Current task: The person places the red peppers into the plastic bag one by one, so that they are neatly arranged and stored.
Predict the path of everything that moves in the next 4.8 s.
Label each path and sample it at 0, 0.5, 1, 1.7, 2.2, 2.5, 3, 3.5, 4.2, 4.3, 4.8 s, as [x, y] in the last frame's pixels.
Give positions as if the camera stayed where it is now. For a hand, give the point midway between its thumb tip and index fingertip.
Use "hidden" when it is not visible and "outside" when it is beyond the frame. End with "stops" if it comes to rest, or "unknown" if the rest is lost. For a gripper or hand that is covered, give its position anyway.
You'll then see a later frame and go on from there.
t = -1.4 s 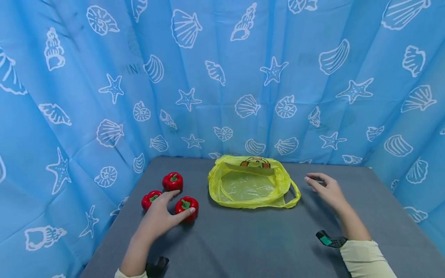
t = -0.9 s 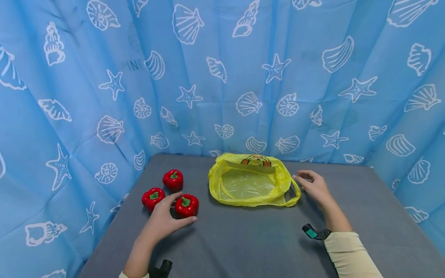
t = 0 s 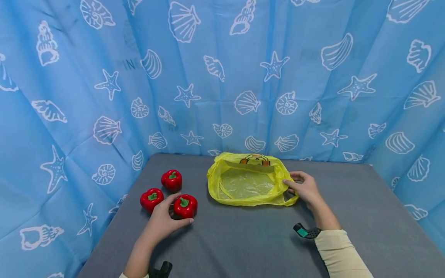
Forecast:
red bell pepper: [186, 207] [186, 207] [194, 204] [210, 197] [227, 192] [237, 190] [248, 186] [255, 181] [261, 180] stops
left hand: [191, 205] [193, 206] [199, 204] [216, 197] [232, 192] [243, 190] [254, 185] [261, 180] [267, 179] [268, 180] [269, 183]

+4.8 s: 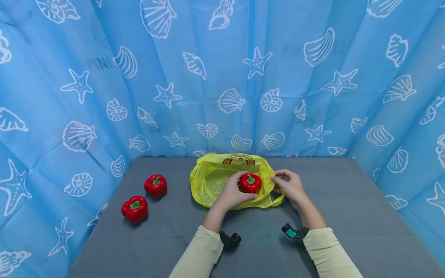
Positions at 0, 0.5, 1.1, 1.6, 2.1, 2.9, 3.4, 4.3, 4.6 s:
left hand: [256, 183] [256, 182] [246, 178] [237, 177] [227, 178] [170, 174] [137, 188] [139, 206] [140, 206]

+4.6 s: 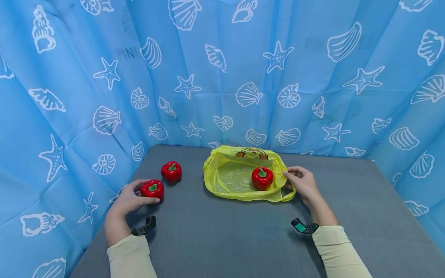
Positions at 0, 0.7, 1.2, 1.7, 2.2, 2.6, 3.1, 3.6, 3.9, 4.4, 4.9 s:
red bell pepper: [152, 191] [163, 183] [178, 178] [190, 174] [210, 169] [222, 168] [234, 169] [237, 169] [239, 171] [239, 173] [242, 176]
left hand: [157, 190] [169, 182] [182, 178] [196, 173] [214, 169] [228, 169] [240, 169] [244, 169] [245, 170] [246, 173] [248, 175]

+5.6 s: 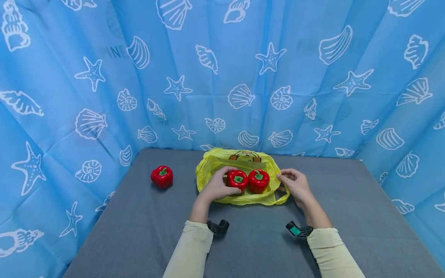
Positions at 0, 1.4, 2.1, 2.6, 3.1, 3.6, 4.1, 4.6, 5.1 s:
red bell pepper: [162, 177] [162, 177] [162, 177] [162, 177] [162, 177] [162, 177] [162, 176] [164, 176] [176, 170]
left hand: [244, 179] [213, 162] [171, 162] [161, 166] [163, 170] [165, 172] [167, 176] [168, 175] [181, 169]

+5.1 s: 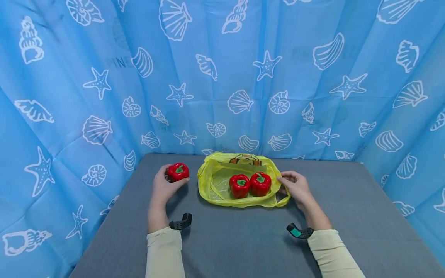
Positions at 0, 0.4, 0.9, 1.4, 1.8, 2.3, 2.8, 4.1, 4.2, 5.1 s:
red bell pepper: [178, 173] [187, 171] [192, 167] [203, 167] [210, 170] [216, 173] [218, 176] [218, 181] stops
left hand: [183, 172] [193, 170] [198, 166] [210, 167] [217, 169] [224, 172] [226, 176] [226, 182] stops

